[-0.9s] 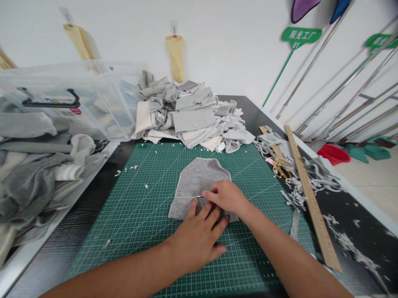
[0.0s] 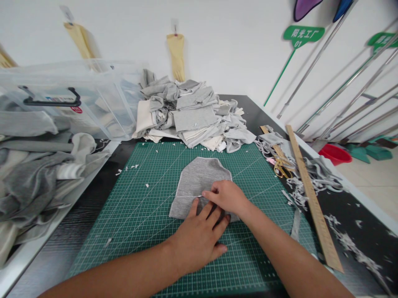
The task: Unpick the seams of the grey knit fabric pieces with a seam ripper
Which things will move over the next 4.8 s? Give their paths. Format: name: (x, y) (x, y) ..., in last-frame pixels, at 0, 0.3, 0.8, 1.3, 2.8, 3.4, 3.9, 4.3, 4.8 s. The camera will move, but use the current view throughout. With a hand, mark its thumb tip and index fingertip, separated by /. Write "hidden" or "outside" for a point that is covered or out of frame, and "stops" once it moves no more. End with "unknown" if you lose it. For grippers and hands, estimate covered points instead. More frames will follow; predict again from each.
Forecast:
seam ripper: (201, 196) (201, 196) (200, 196) (201, 196) (200, 187) (204, 192) (203, 197) stops
left hand: (231, 250)/(232, 217) (231, 249)/(232, 217) (231, 249)/(232, 217) (231, 250)/(232, 217) (233, 248)/(232, 218) (234, 255)/(230, 220) stops
right hand: (204, 192)/(214, 198) (204, 192)/(213, 198) (203, 192)/(213, 197) (204, 192)/(213, 198) (201, 182)/(212, 193) (206, 188)/(216, 198) (205, 192)/(214, 201) stops

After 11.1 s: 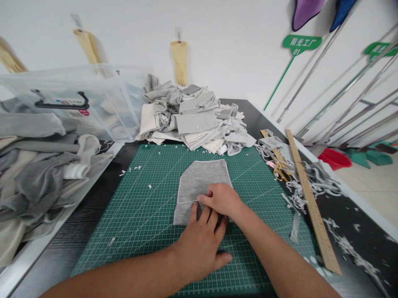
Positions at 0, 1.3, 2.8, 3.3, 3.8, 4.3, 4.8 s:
seam ripper: (198, 200) (198, 200) (195, 202) (196, 200) (199, 199) (206, 196) (205, 197)
right hand: (199, 196)/(209, 200) (201, 195)/(211, 200) (196, 197)/(207, 199) (197, 196)/(207, 200) (201, 194)/(211, 198) (207, 192)/(219, 200) (207, 193)/(217, 200)

